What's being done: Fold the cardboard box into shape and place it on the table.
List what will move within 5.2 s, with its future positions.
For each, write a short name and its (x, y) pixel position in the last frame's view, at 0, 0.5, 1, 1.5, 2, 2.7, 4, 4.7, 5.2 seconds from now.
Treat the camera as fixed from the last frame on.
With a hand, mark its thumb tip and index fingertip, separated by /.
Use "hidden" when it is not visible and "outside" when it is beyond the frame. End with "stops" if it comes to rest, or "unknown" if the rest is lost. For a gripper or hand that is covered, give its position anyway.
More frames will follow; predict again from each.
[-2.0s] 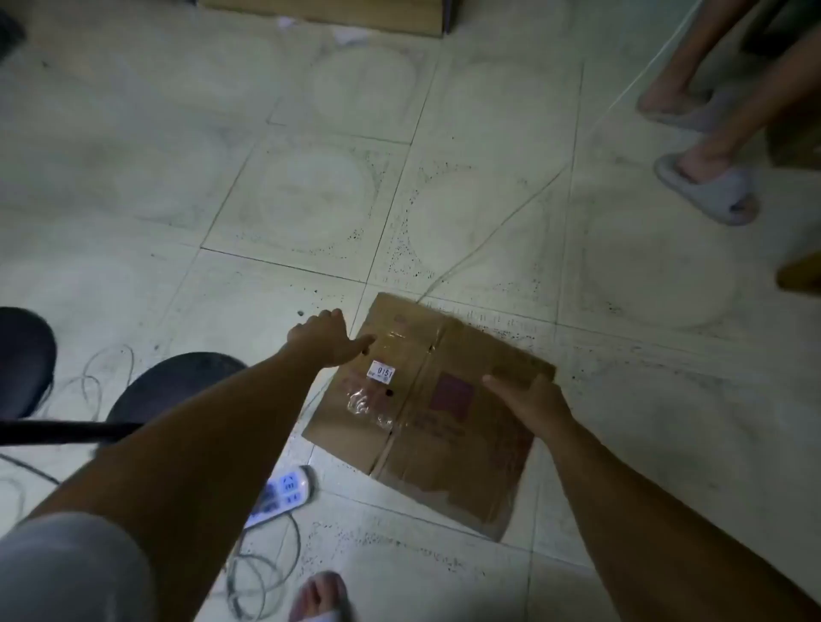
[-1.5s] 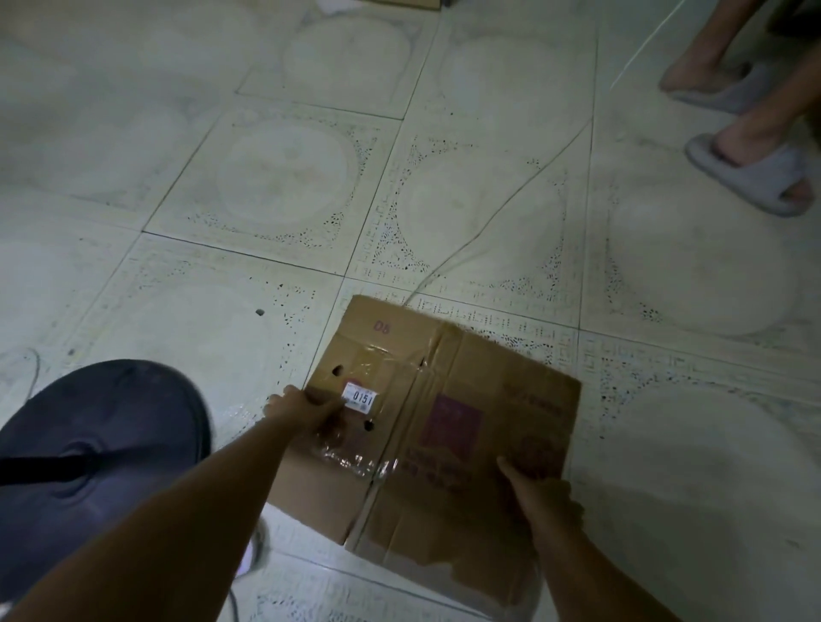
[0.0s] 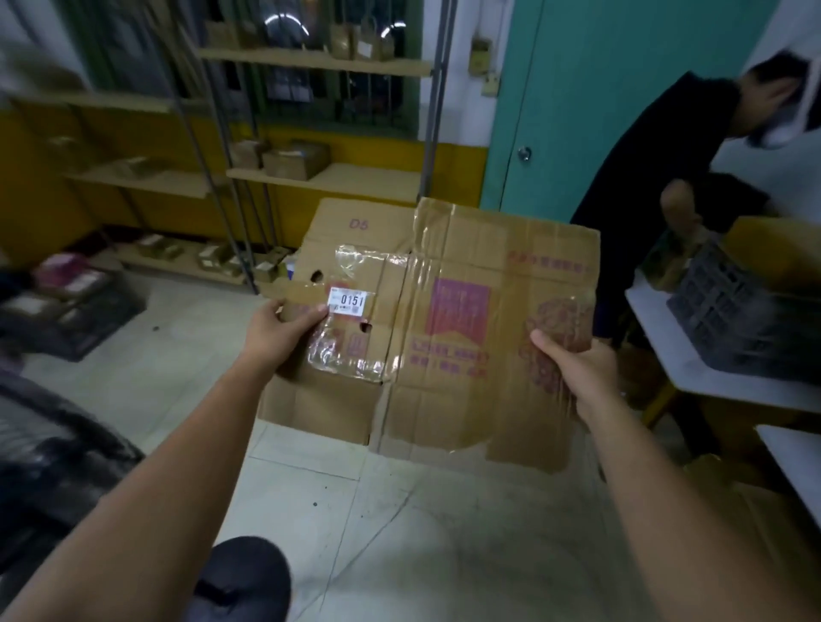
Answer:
brown cardboard box with purple print: (430, 333) (409, 369) hidden hidden hidden hidden hidden hidden hidden
left hand: (327, 310)/(300, 307) (183, 388)/(115, 386) unknown
right hand: (536, 333)/(556, 333) (508, 302)/(513, 299) outside/(82, 512) unknown

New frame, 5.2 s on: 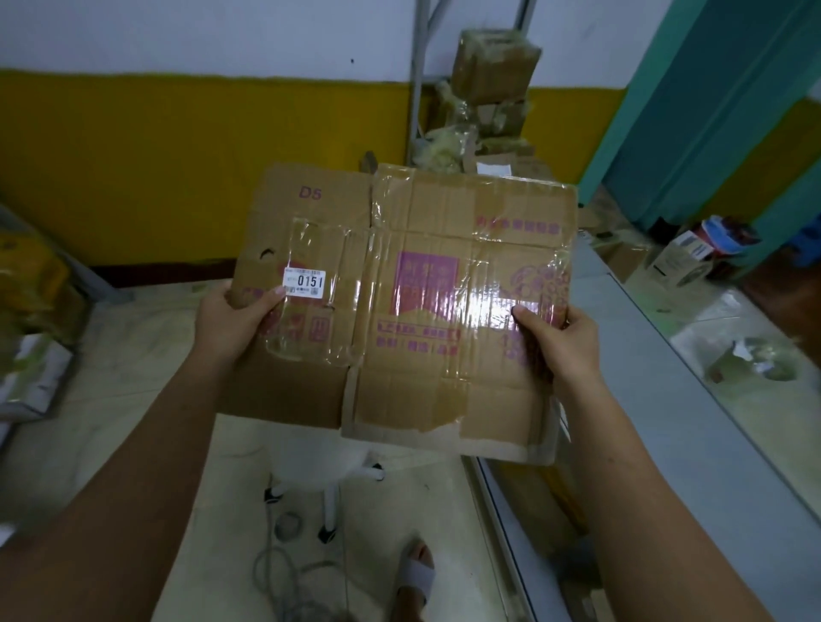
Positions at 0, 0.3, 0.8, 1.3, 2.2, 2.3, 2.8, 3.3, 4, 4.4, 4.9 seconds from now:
brown cardboard box with purple print: (400, 308) (433, 268) (456, 224) (463, 183) (568, 166) (578, 167) (622, 208) (632, 285) (649, 276) (644, 267) (636, 238)
left hand: (284, 290)/(265, 285) (327, 246)/(299, 245) (368, 205)/(350, 206) (388, 162)/(368, 166) (512, 129)/(495, 126) (526, 130)/(510, 128) (589, 162)/(578, 162) (610, 229)/(598, 233) (614, 229)/(601, 255) (594, 237)/(596, 252) (616, 202)/(618, 214)
right hand: (518, 308)/(532, 305) (537, 265)/(548, 263) (543, 224)/(552, 225) (539, 185)/(549, 183) (640, 188)/(650, 196) (651, 195)/(660, 205) (696, 254)/(701, 271) (695, 340)/(726, 369) (718, 301)/(738, 314) (733, 291)/(737, 303) (638, 284)/(695, 278)

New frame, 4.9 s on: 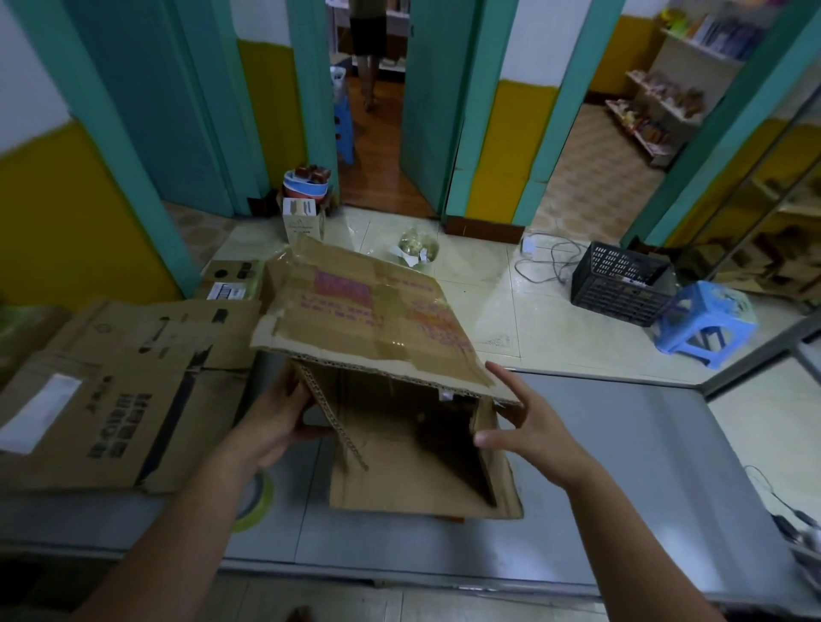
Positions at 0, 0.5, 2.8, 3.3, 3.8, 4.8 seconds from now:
brown cardboard box with purple print: (391, 382) (393, 369) (408, 369) (411, 367) (415, 364) (401, 384)
left hand: (323, 366)/(325, 358) (329, 355)/(322, 333) (296, 406)/(312, 406) unknown
right hand: (471, 444)/(481, 367) (459, 387)/(477, 367) (480, 400)/(473, 406) unknown

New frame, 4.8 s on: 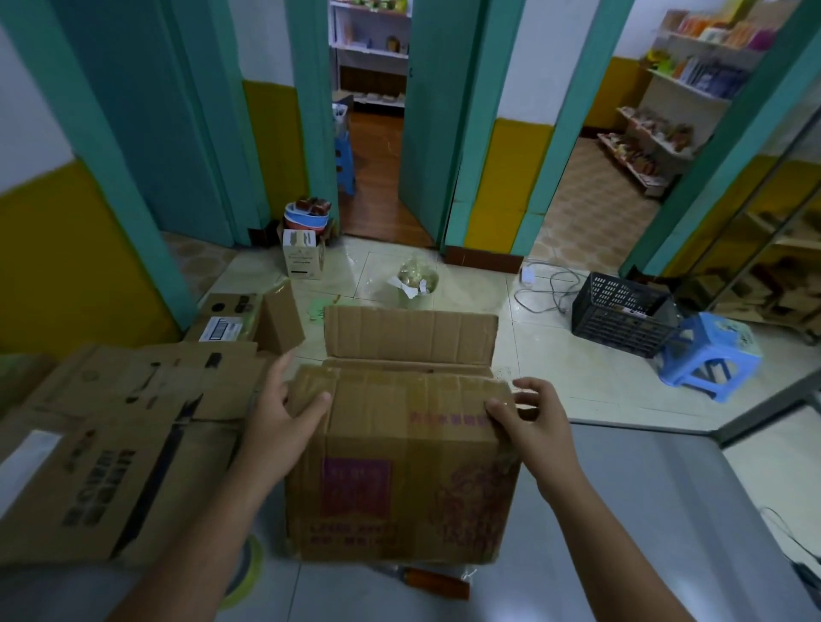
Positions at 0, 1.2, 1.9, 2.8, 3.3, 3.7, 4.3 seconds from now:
brown cardboard box with purple print: (403, 449) (394, 477) (394, 394) (374, 415) (371, 429) (365, 429) (397, 452)
left hand: (326, 392)/(300, 348) (348, 383)/(361, 377) (304, 358)/(295, 351) (261, 409)/(253, 389) (249, 409)/(239, 382) (263, 401)/(242, 373) (338, 395)/(316, 370)
right hand: (491, 398)/(511, 383) (491, 399)/(486, 389) (498, 366)/(499, 320) (500, 423)/(468, 425) (483, 392)/(493, 383) (484, 414)/(473, 418) (520, 403)/(511, 397)

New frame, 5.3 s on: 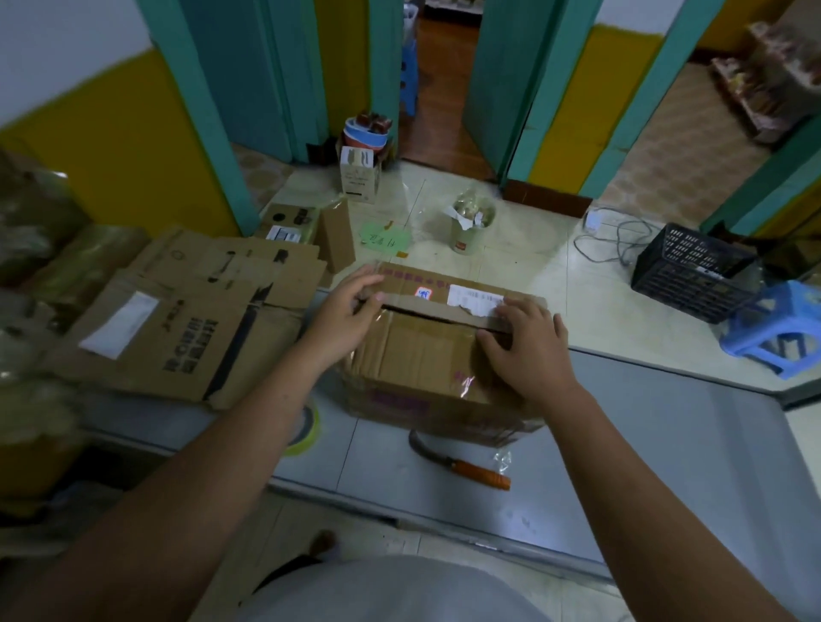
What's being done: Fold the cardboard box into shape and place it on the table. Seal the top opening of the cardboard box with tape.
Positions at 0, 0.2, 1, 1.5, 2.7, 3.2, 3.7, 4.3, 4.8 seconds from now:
brown cardboard box with purple print: (443, 357) (442, 360) (446, 363) (462, 353) stops
yellow-green roll of clear tape: (301, 428) (301, 428) (300, 402) (347, 308) (414, 324) (371, 337) (313, 327) (305, 281) (275, 209)
left hand: (381, 295)/(386, 275) (331, 297)/(335, 276) (305, 446)/(303, 382) (358, 369)/(361, 236) (416, 341)/(398, 340) (358, 300)/(380, 321) (373, 308)/(299, 326) (349, 271)/(301, 257) (331, 208)/(273, 192)
right hand: (482, 332)/(493, 313) (481, 337)/(482, 304) (470, 322)/(466, 307) (361, 339)/(368, 252) (486, 297)/(481, 326) (547, 281)/(539, 289) (603, 269)/(625, 241) (605, 321)/(635, 322) (526, 287)/(527, 286)

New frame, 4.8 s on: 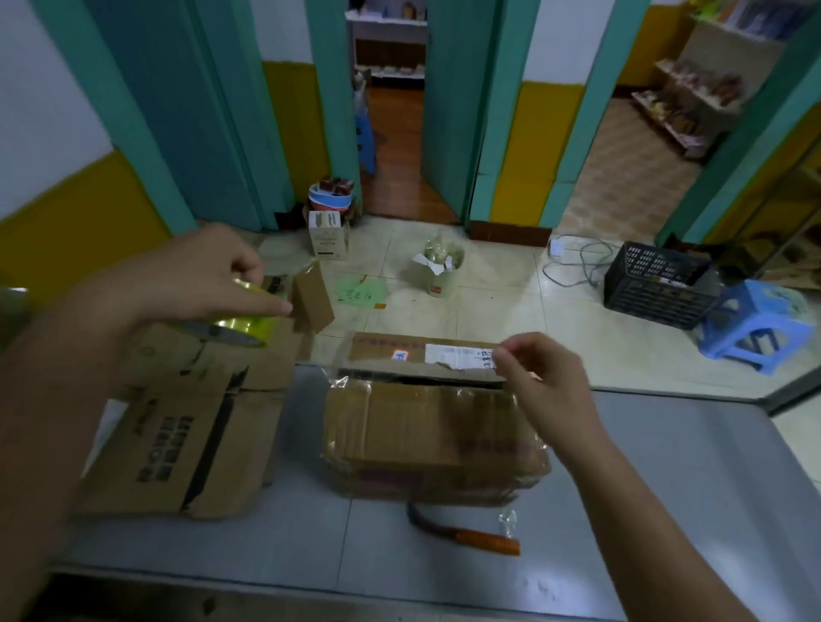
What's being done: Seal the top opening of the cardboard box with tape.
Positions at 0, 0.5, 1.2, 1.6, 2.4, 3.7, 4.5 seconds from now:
yellow-green roll of clear tape: (233, 323) (191, 319) (169, 324) (144, 330) (211, 348) (279, 373) (252, 380)
left hand: (292, 308)/(232, 301) (262, 309)/(185, 297) (240, 310)/(152, 306) (217, 313)/(142, 311) (260, 316)/(217, 341) (334, 352)/(279, 333) (306, 361)/(250, 346)
right hand: (495, 353)/(496, 351) (347, 377)/(354, 330) (396, 363)/(383, 359) (411, 345)/(407, 358) (514, 329)/(517, 347) (552, 378)/(548, 396) (530, 378)/(527, 396)

